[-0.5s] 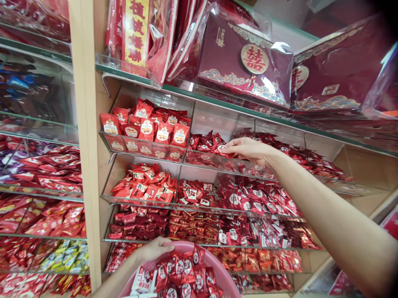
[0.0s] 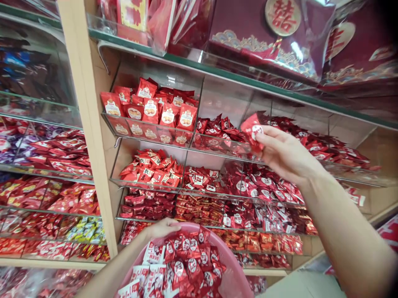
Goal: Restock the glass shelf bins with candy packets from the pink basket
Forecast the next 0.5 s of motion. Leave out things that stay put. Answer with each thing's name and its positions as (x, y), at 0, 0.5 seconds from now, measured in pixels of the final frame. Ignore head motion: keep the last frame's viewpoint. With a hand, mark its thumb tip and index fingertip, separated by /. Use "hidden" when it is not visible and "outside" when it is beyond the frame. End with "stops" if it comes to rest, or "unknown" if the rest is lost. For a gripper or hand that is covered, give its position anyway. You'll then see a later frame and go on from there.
pink plastic basket of candy packets: (183, 266) (182, 283)
red candy packet with white round label: (253, 131) (200, 236)
right hand: (252, 139)/(246, 133) (201, 238)/(202, 236)

